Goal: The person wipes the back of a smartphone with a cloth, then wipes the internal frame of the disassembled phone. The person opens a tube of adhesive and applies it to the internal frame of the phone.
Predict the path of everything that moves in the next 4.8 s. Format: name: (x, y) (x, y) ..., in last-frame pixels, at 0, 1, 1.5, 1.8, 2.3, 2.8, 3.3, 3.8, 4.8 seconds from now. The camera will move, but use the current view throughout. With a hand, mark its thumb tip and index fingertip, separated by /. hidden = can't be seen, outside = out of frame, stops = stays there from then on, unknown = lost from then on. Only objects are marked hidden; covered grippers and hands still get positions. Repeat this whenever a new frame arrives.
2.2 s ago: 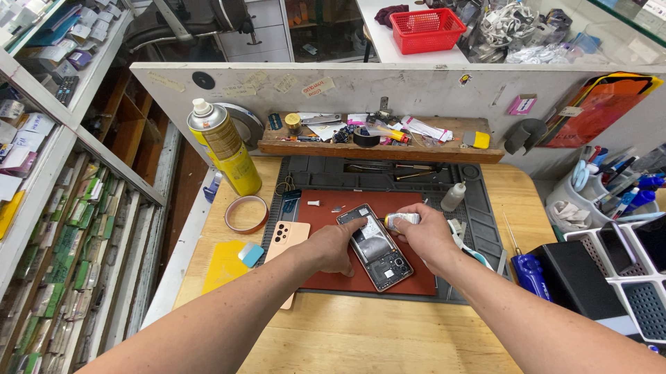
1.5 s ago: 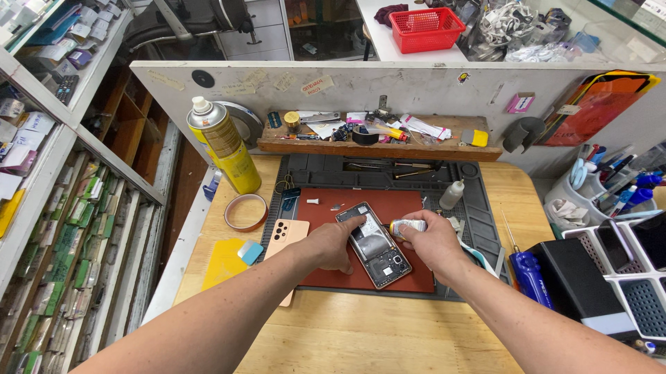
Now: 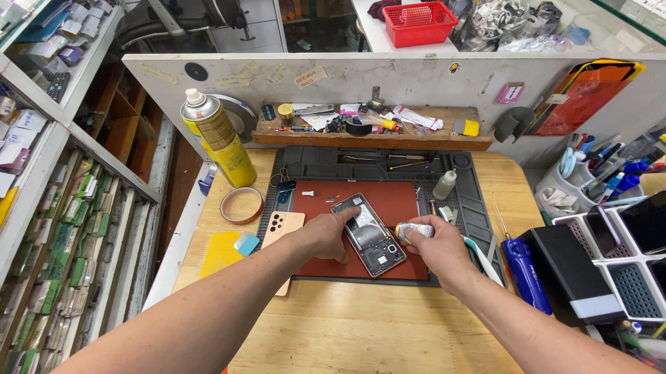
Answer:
small adhesive tube with yellow collar: (415, 232) (419, 240) (427, 247) (432, 254) (446, 253) (337, 191) (258, 203) (296, 190) (370, 201)
small white tube cap: (308, 193) (308, 193) (308, 193) (308, 193) (308, 193) (308, 193) (299, 183) (333, 173) (397, 150)
left hand: (342, 266)/(356, 207) (342, 266)/(357, 208) (342, 266)/(357, 208) (343, 266)/(357, 208) (344, 267)/(358, 209) (315, 186)/(331, 195) (245, 186)/(250, 194) (294, 171)/(300, 177) (379, 185)/(382, 192)
right hand: (405, 229)/(405, 227) (410, 238)/(410, 236) (416, 245)/(416, 243) (422, 253)/(422, 250) (436, 252)/(437, 248) (328, 194)/(328, 188) (291, 183)/(291, 176) (326, 173)/(322, 168) (405, 139)/(403, 136)

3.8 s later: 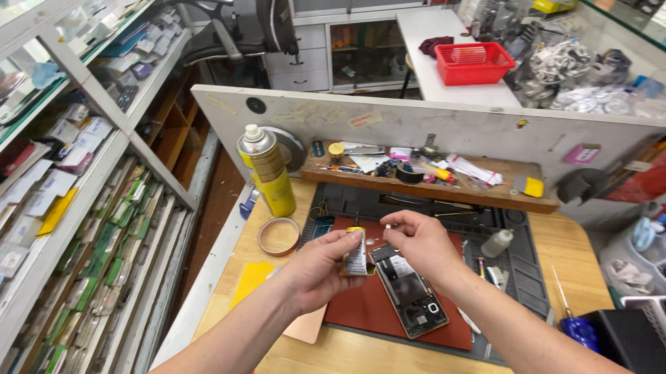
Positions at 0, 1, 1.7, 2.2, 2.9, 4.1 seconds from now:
small adhesive tube with yellow collar: (356, 253) (451, 291) (438, 279) (441, 277) (429, 266) (431, 267)
small white tube cap: (388, 226) (479, 224) (467, 222) (468, 222) (468, 216) (473, 221)
left hand: (356, 233)/(360, 238) (466, 275)/(466, 280) (451, 261)/(452, 267) (453, 259)/(456, 265) (446, 264)/(443, 256) (449, 270)/(447, 262)
right hand: (386, 232)/(381, 225) (501, 224)/(495, 217) (485, 220)/(481, 215) (485, 219)/(480, 215) (471, 219)/(471, 214) (471, 226)/(476, 220)

